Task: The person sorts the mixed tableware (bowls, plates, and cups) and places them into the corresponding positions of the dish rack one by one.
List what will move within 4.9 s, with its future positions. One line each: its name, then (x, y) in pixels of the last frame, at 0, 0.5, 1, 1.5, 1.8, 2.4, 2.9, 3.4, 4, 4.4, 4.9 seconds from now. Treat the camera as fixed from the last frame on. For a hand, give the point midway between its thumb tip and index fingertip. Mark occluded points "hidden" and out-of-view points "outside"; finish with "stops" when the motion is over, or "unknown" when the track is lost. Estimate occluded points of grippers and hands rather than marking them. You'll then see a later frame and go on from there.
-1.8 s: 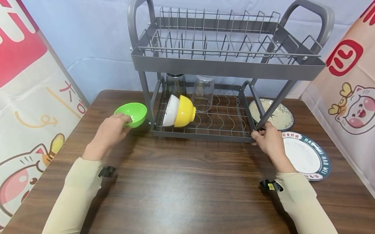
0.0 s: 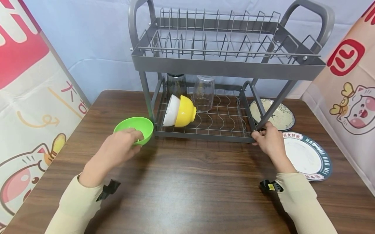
green plastic bowl: (135, 131) (140, 133) (157, 139) (176, 143) (182, 142) (192, 136) (198, 125) (200, 116) (199, 110) (200, 113) (200, 113)
left hand: (144, 145) (150, 149) (161, 155) (174, 156) (178, 153) (187, 143) (193, 132) (194, 122) (195, 118) (196, 120) (198, 120)

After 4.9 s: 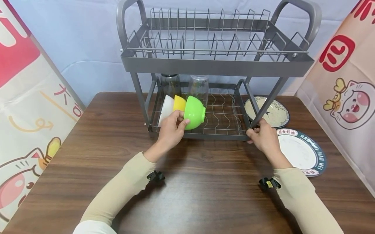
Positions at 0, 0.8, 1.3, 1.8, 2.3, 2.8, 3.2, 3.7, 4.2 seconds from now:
left hand: (192, 119) (193, 118) (193, 123) (193, 122) (193, 121) (191, 127) (191, 132) (184, 135) (174, 133)

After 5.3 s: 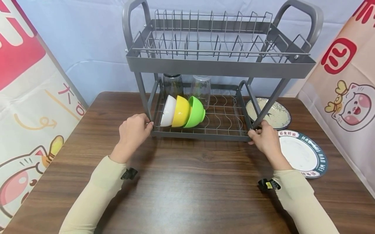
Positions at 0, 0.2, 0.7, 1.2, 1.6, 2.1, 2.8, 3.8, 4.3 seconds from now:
right hand: (258, 129) (258, 129) (258, 129) (258, 129) (259, 129) (258, 129) (256, 128) (257, 142) (257, 144)

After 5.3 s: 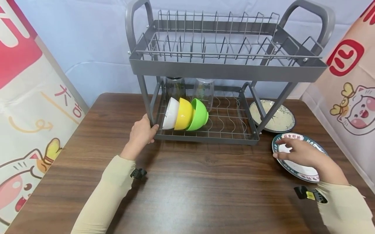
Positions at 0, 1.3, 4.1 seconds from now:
right hand: (279, 150) (316, 155) (336, 156)

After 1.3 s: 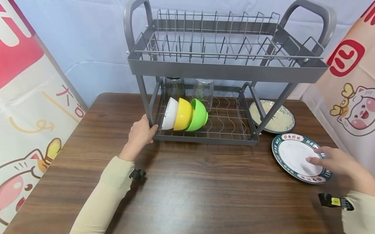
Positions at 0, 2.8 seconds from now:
right hand: (316, 156) (336, 157)

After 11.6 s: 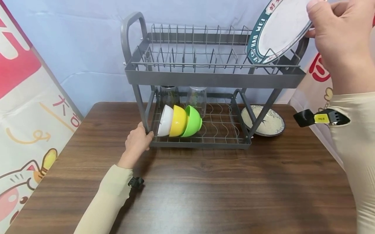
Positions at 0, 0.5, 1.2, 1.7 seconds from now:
right hand: (314, 3) outside (323, 0) (319, 44)

